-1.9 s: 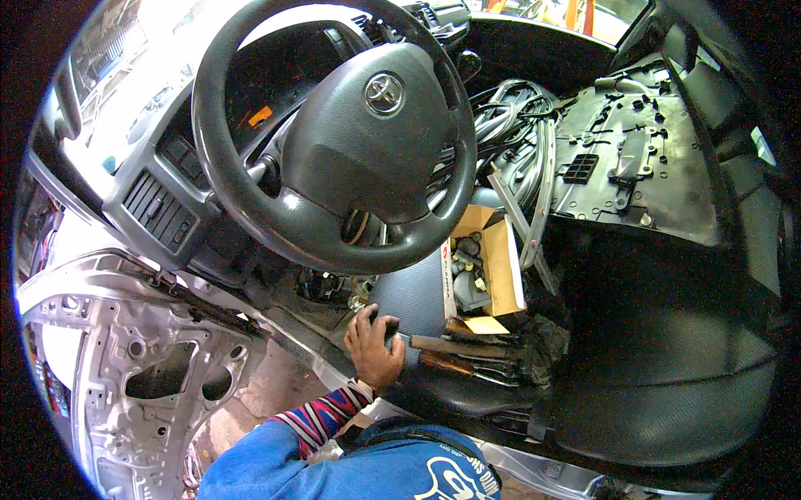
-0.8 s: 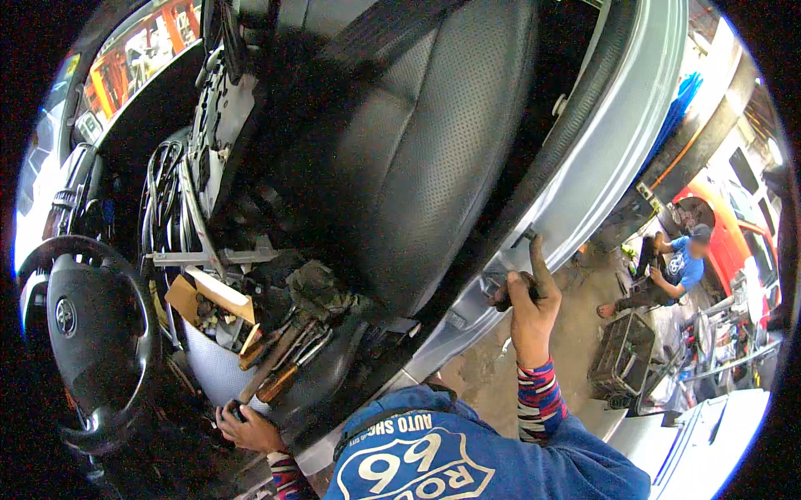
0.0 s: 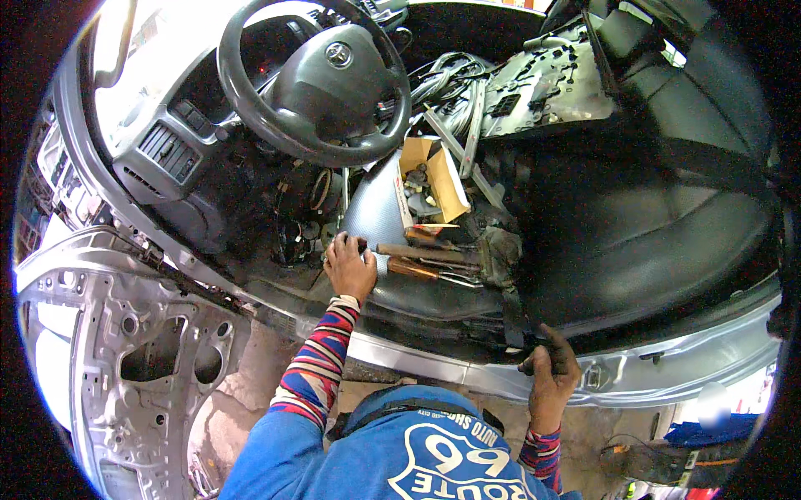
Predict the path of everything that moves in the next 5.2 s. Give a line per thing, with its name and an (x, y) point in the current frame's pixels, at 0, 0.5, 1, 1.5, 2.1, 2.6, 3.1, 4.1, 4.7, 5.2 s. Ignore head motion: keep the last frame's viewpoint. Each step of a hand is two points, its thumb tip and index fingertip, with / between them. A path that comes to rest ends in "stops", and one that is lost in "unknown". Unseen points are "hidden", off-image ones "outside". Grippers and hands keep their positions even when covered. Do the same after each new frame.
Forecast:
left hand: (367, 253)/(358, 243) (349, 243)/(339, 233) (347, 247)/(336, 237) (356, 255)/(345, 244) (361, 255)/(349, 244) (365, 255)/(352, 245) (361, 254)/(351, 244) (352, 258)/(344, 246) stops
right hand: (538, 348)/(542, 329) (577, 386)/(582, 370) (651, 371)/(622, 352) (652, 360)/(628, 339) (665, 353)/(642, 341) (662, 357)/(649, 354) (663, 353)/(655, 357) (654, 361)/(633, 354) stops

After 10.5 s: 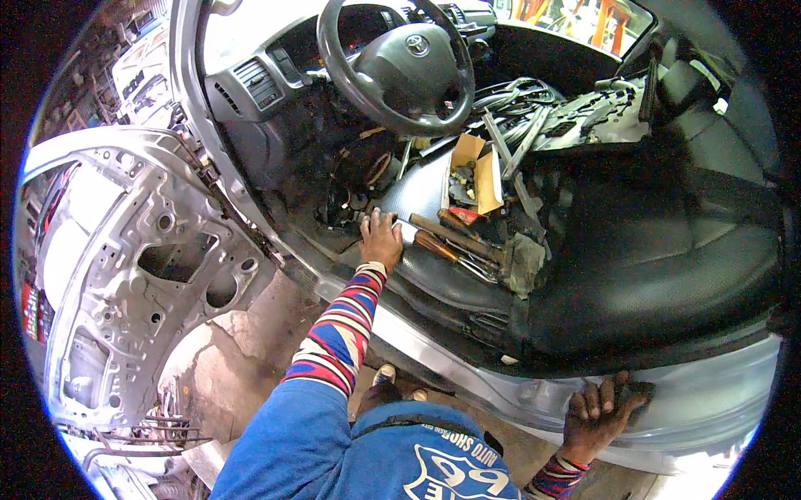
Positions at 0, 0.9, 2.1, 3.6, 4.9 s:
left hand: (397, 227)/(392, 214) (402, 228)/(395, 216) (407, 222)/(389, 211) (359, 31)/(342, 29) (382, 39)/(368, 41)
right hand: (643, 395)/(625, 370) (659, 386)/(637, 382) (657, 383)/(634, 374) (442, 117)/(433, 113) (438, 125)/(431, 123)

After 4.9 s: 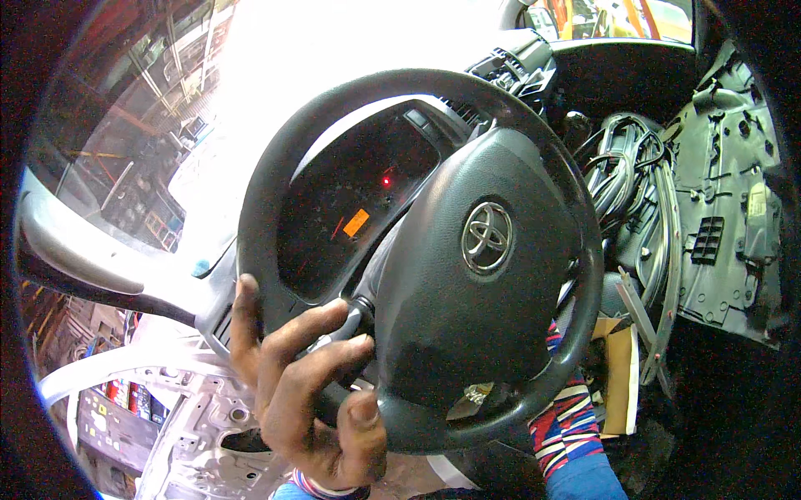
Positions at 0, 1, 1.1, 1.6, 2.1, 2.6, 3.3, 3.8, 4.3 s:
left hand: (374, 384)/(357, 336) (428, 415)/(423, 406) (431, 415)/(425, 404) (439, 460)/(429, 417) (435, 493)/(440, 468) (370, 490)/(369, 490) outside outside outside
right hand: (540, 270)/(530, 267) (615, 336)/(603, 325) (627, 351)/(619, 331) (508, 357)/(522, 337) (528, 351)/(533, 331) (544, 326)/(551, 298) (567, 309)/(569, 280) (558, 314)/(569, 282) (531, 330)/(535, 303)

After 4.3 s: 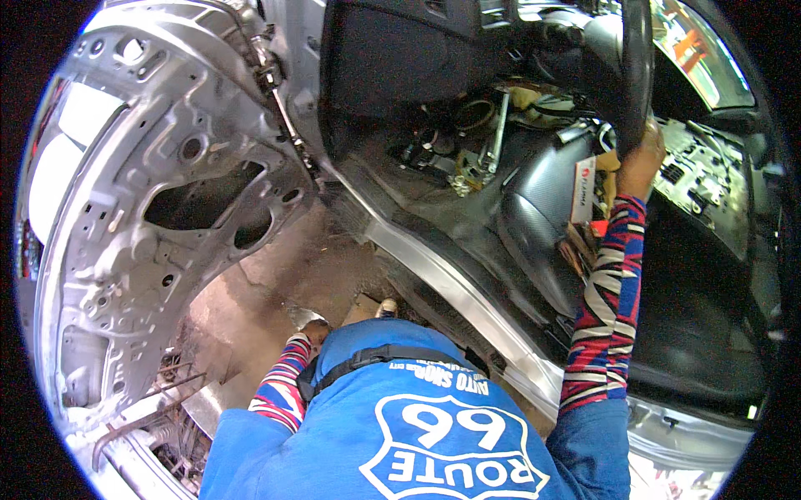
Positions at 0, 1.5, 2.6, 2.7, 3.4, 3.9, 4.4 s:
left hand: (326, 346)/(326, 341) (320, 345)/(316, 341) (343, 318)/(340, 314) (347, 315)/(343, 311) (359, 311)/(353, 308) (433, 297)/(426, 296) (564, 297)/(565, 289)
right hand: (641, 122)/(637, 113) (640, 123)/(645, 112) (637, 111)/(625, 111) (639, 110)/(629, 113) (635, 179)/(626, 170) (644, 407)/(639, 399) (593, 416)/(589, 410)

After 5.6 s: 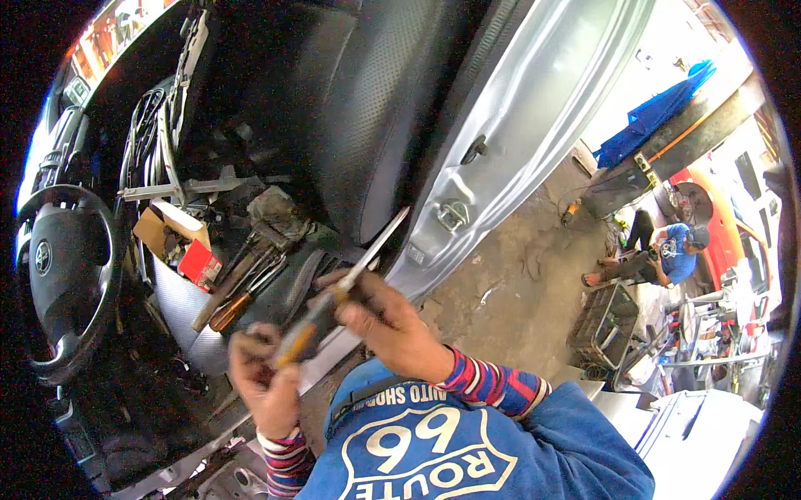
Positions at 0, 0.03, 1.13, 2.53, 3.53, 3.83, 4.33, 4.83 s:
screwdriver with black and orange handle: (328, 304) (346, 298) (538, 226) (535, 203) (476, 284) (443, 304) (374, 336) (371, 342)
left hand: (281, 367)/(261, 352) (311, 365)/(289, 348) (498, 173)/(501, 194) (485, 165)/(502, 182) (482, 270)/(480, 274) (433, 281)/(451, 286) (383, 308)/(403, 298) (371, 324)/(380, 326)
right hand: (343, 309)/(331, 285) (357, 299)/(344, 279) (566, 243)/(525, 248) (548, 258)/(551, 227) (500, 320)/(486, 279) (500, 330)/(481, 291) (465, 303)/(454, 253) (444, 218)/(469, 156)

